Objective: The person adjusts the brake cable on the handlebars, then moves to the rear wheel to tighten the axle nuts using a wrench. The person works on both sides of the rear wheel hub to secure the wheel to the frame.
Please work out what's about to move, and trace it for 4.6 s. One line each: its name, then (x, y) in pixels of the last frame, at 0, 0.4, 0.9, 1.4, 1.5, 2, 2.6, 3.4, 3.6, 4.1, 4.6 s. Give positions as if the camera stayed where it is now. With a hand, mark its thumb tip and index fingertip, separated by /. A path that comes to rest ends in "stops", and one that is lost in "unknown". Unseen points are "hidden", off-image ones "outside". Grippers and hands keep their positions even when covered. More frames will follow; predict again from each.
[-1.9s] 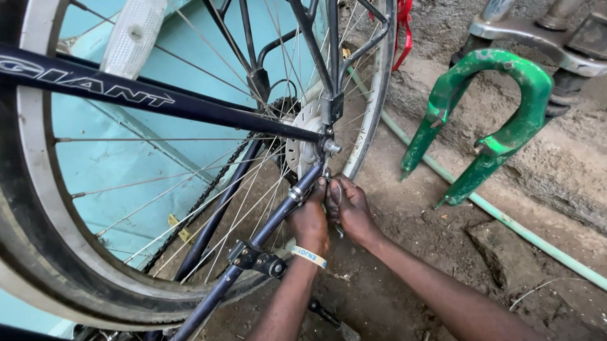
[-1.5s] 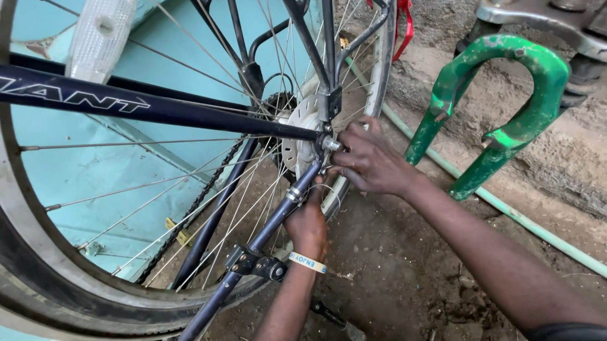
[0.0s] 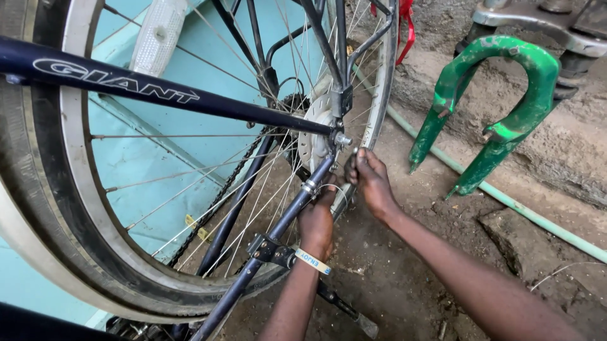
silver socket wrench: (354, 156) (347, 164) (353, 166) (342, 168) (343, 170) (350, 166) (385, 188) (347, 218) (340, 216) (352, 212) (364, 213)
left hand: (336, 202)/(334, 194) (338, 200)/(336, 194) (340, 202)/(335, 191) (346, 201)/(333, 188) (345, 206)/(331, 191) (314, 205)/(322, 196) (312, 203)/(318, 196) (344, 250)/(327, 224) (351, 259)/(317, 213) outside/(291, 302) outside
right hand: (358, 154)/(350, 168) (331, 176)/(335, 173) (337, 179)/(341, 162) (341, 179)/(337, 172) (345, 181)/(339, 171) (353, 176)/(343, 167) (356, 175)/(359, 171) (322, 189)/(322, 183) (322, 187)/(322, 182) (330, 179)/(327, 175) (336, 178)/(335, 182)

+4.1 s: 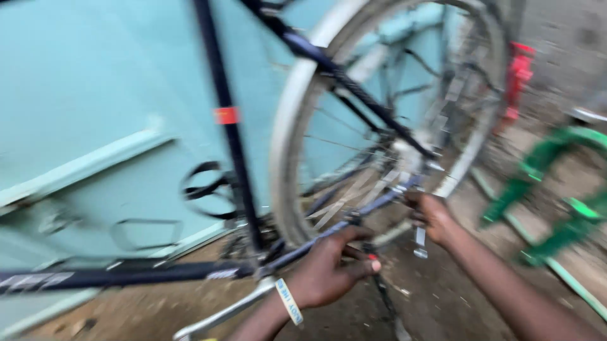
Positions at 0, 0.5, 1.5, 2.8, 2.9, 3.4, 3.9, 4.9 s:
left hand: (381, 265)/(378, 239) (163, 290)/(174, 261) unknown

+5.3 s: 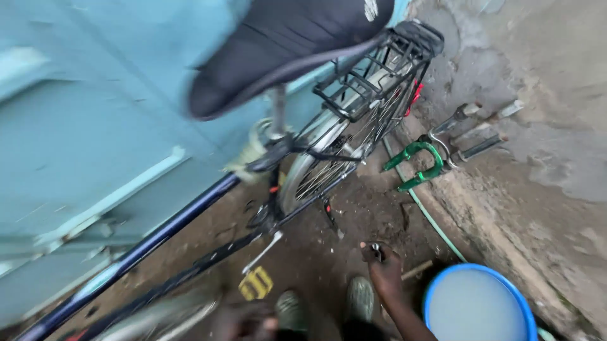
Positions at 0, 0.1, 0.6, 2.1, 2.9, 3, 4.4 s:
silver socket wrench: (377, 252) (376, 226) (351, 203) (368, 173) (367, 168) (367, 169) (363, 176)
left hand: (298, 307)/(301, 306) (322, 269)/(318, 271) (349, 199)/(344, 180) (347, 184)/(343, 174) (350, 184)/(346, 177) (353, 184)/(349, 177) (368, 187)/(363, 169)
right hand: (365, 243)/(367, 247) (362, 216)/(364, 223) (361, 180)/(357, 178) (361, 169)/(360, 166) stops

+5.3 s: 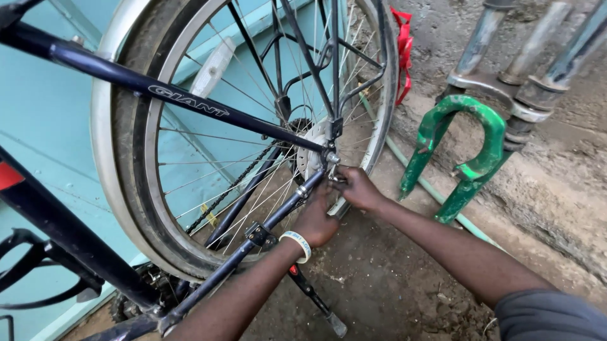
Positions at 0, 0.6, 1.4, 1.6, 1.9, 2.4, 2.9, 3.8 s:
silver socket wrench: (339, 180) (343, 179) (350, 183) (351, 181) (351, 180) (347, 182) (344, 205) (338, 170)
thin brake cable: (332, 185) (332, 189) (342, 195) (342, 189) (343, 192) (342, 190) (328, 182) (334, 181)
left hand: (335, 221)/(328, 184) (332, 232)/(327, 196) (338, 183)/(334, 179) (340, 182)/(332, 181) (339, 184)/(333, 184) (333, 188)/(332, 184) (326, 180)/(330, 191) (330, 181)/(331, 180)
right hand: (328, 189)/(331, 187) (340, 186)/(337, 185) (349, 185)/(347, 180) (357, 185)/(353, 181) (342, 180)/(338, 182) (355, 175)/(351, 188) (339, 178)/(335, 189) (336, 177)/(343, 181)

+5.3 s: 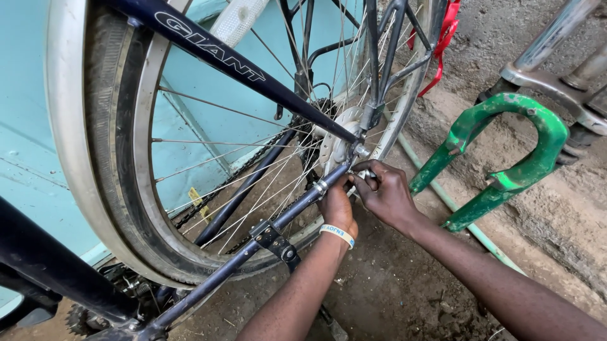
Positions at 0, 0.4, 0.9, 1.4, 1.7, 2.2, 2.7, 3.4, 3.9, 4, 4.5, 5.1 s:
silver socket wrench: (367, 176) (365, 177) (368, 173) (362, 171) (365, 181) (370, 185) (381, 186) (367, 177) (368, 180) (368, 181) (388, 226) outside
thin brake cable: (349, 186) (348, 185) (350, 185) (352, 194) (353, 200) (358, 204) (351, 187) (342, 189) (345, 190) (341, 190) stops
left hand: (350, 173)/(347, 175) (347, 170)/(347, 171) (352, 175)/(349, 177) (349, 177)/(348, 178) (349, 182)/(347, 177) (349, 188)/(348, 179) (347, 193)/(347, 188) (332, 195)/(336, 189) (335, 196)/(334, 192) (335, 195)/(333, 191) (339, 193)/(337, 189) (340, 193)/(341, 189)
right hand: (356, 183)/(355, 175) (356, 183)/(353, 177) (358, 178)/(353, 169) (361, 179)/(360, 173) (358, 190)/(354, 185) (362, 189)/(359, 185) (372, 189)/(371, 188) (366, 187)/(363, 185) (360, 189)/(357, 187) (357, 183)/(356, 183) (370, 206)/(366, 212) outside

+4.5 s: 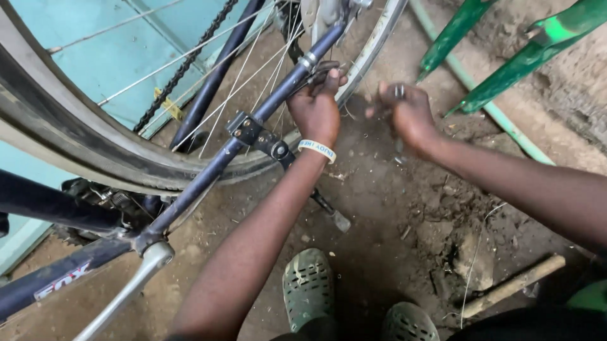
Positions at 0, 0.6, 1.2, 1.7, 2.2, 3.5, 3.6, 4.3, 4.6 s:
silver socket wrench: (399, 109) (389, 258) (383, 251) (382, 255) (377, 152) (376, 121) (389, 106) (431, 101) (422, 110)
thin brake cable: (336, 69) (339, 65) (344, 68) (349, 74) (349, 71) (344, 66) (346, 67) (355, 66) (358, 66)
left hand: (338, 73)/(336, 68) (341, 72)/(342, 65) (344, 73)/(347, 66) (345, 75)/(347, 68) (346, 73)/(350, 64) (343, 70)/(346, 58) (343, 71)/(346, 59) (345, 78)/(348, 67) (346, 75)/(349, 65)
right hand: (378, 86)/(373, 96) (347, 275)/(331, 253) (342, 279)/(335, 270) (345, 285)/(328, 262) (361, 165)/(364, 164) (377, 135)/(378, 127) (378, 115)/(378, 110) (394, 92)/(398, 85) (395, 92)/(398, 83)

